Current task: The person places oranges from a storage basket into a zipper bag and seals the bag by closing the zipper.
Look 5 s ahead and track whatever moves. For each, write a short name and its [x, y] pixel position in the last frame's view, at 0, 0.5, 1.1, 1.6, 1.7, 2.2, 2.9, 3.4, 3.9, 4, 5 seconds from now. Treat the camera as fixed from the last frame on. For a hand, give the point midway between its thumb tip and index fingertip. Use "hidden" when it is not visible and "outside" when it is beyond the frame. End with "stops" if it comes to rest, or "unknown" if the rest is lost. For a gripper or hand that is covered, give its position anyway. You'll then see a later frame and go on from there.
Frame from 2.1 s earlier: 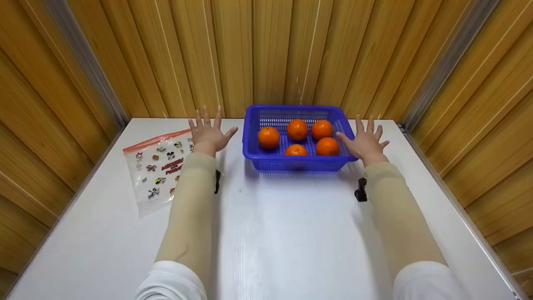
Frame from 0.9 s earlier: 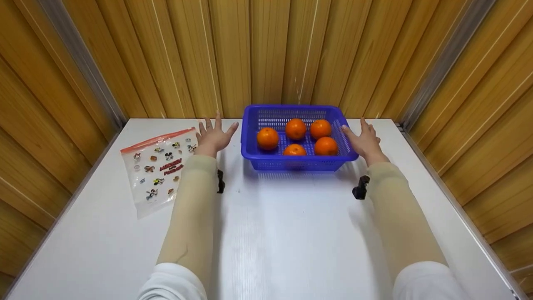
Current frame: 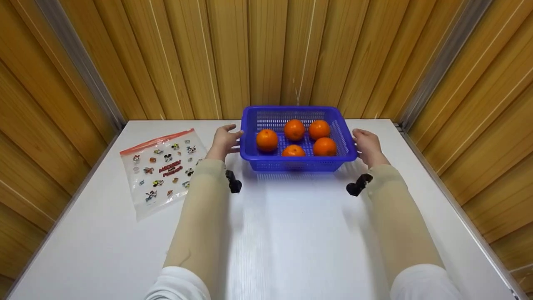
blue plastic basket: [296, 139] [296, 139] [294, 144] [292, 154] [292, 154] [292, 165] [291, 173] stops
left hand: [243, 132] [246, 138] [243, 143] [238, 152] [237, 153] [233, 164] [230, 173] [207, 157] unknown
right hand: [359, 132] [356, 140] [355, 144] [356, 153] [356, 154] [359, 165] [362, 174] stops

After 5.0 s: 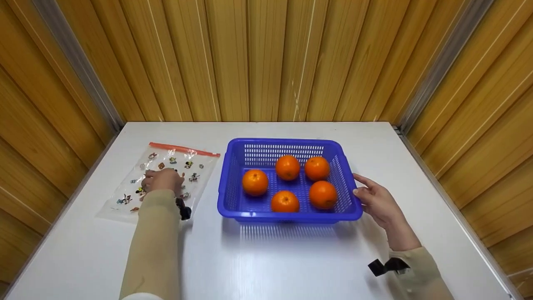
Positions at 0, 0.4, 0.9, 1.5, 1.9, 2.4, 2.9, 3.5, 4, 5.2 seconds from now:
clear printed zipper bag with red seal: [162, 182] [159, 185] [152, 187] [153, 187] [154, 187] [155, 187] [173, 183] [188, 180] [194, 181] [208, 178]
left hand: [175, 181] [172, 189] [168, 193] [207, 180] [197, 182] [189, 175] [203, 166] [217, 165] [213, 166] [200, 160]
right hand: [358, 186] [358, 186] [358, 186] [358, 185] [358, 185] [358, 180] [294, 157] [233, 162] [228, 175] [250, 168]

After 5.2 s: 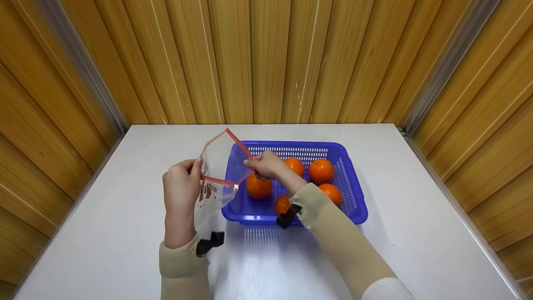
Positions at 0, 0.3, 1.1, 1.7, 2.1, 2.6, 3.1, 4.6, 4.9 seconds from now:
clear printed zipper bag with red seal: [212, 181] [213, 181] [212, 181] [212, 182] [212, 181] [212, 181] [212, 183] [205, 190] [205, 192]
orange: [285, 205] [285, 205] [285, 205] [287, 205] [288, 205] [288, 204] [284, 195] [226, 170] [225, 174]
right hand: [254, 171] [253, 169] [279, 180] [282, 198] [282, 206] [283, 206] [281, 192] [222, 170] [222, 172]

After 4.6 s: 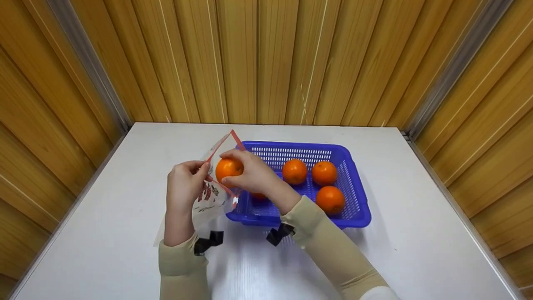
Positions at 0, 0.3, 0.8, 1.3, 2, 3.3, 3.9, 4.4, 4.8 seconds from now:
clear printed zipper bag with red seal: [208, 190] [208, 192] [210, 190] [207, 180] stops
orange: [230, 171] [229, 174] [221, 173] [204, 182] [195, 191] stops
orange: [259, 193] [259, 193] [259, 193] [259, 193] [259, 193] [263, 186] [265, 185] [264, 178] [266, 170]
left hand: [214, 167] [213, 169] [210, 167] [198, 159] stops
right hand: [226, 170] [225, 172] [250, 173] [249, 176] [252, 175] [259, 185] [262, 187] [264, 179] [268, 170]

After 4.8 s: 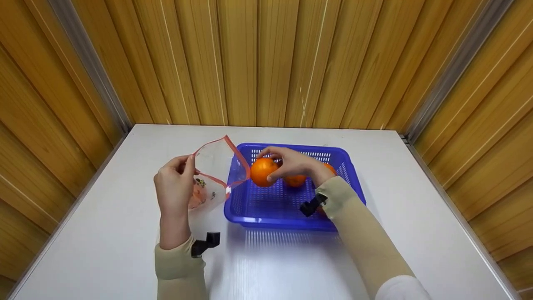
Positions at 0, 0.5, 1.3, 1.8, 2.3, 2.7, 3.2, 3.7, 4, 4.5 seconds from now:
orange: [265, 172] [257, 160] [227, 176] [208, 190] [203, 197] stops
right hand: [267, 172] [261, 159] [229, 176] [231, 177] [238, 176] [248, 175] [278, 175] [306, 186] [315, 193] [323, 202]

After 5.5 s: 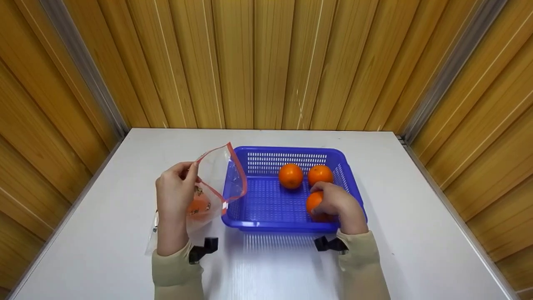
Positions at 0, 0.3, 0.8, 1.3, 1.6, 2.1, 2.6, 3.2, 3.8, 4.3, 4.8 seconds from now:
orange: [321, 206] [311, 199] [292, 185] [272, 179] [256, 173] [236, 175] [224, 183] [202, 202] stops
right hand: [316, 206] [309, 196] [295, 182] [277, 175] [261, 171] [238, 172] [227, 180] [230, 179] [236, 176] [248, 168] [259, 161]

